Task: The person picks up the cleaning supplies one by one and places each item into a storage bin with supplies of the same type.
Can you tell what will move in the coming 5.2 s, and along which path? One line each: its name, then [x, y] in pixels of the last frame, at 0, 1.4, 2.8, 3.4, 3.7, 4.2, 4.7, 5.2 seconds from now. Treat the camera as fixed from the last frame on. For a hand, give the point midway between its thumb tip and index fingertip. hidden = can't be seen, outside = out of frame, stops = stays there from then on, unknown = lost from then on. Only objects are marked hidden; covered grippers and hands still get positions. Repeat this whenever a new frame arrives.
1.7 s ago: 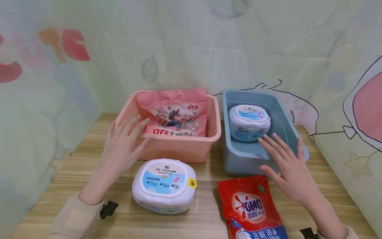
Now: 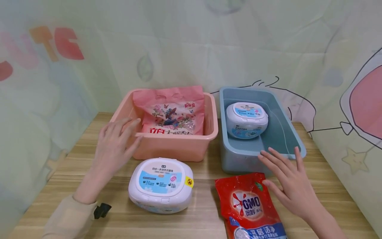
left hand: [135, 128] [136, 132] [133, 135] stops
right hand: [251, 168] [250, 192] [242, 214] [239, 220] [239, 226] [240, 233] [242, 238] outside

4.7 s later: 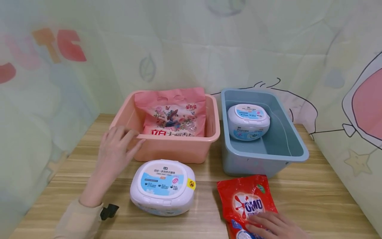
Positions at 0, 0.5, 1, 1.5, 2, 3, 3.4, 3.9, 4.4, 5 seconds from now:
red OMO detergent bag: [251, 214] [251, 214] [251, 214] [251, 214] [251, 214] [253, 213] [254, 215] [255, 219] [256, 222] [254, 222]

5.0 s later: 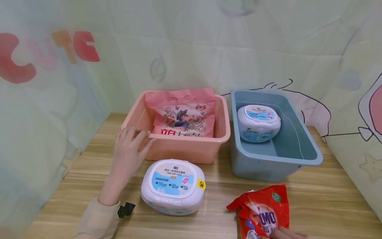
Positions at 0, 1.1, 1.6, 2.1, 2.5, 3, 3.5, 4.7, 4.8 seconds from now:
red OMO detergent bag: [264, 224] hidden [263, 218] [264, 216] [265, 213] [265, 211] [266, 211] [265, 202] [265, 199]

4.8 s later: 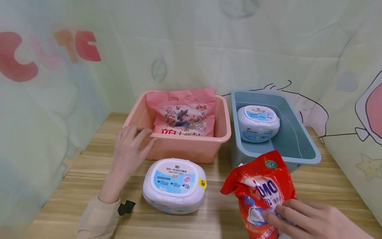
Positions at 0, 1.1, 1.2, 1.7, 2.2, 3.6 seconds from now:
red OMO detergent bag: [266, 197] [268, 181] [268, 180] [265, 172] [259, 160] [237, 130]
right hand: outside [268, 228] [267, 226] [263, 203] [260, 180] [236, 143]

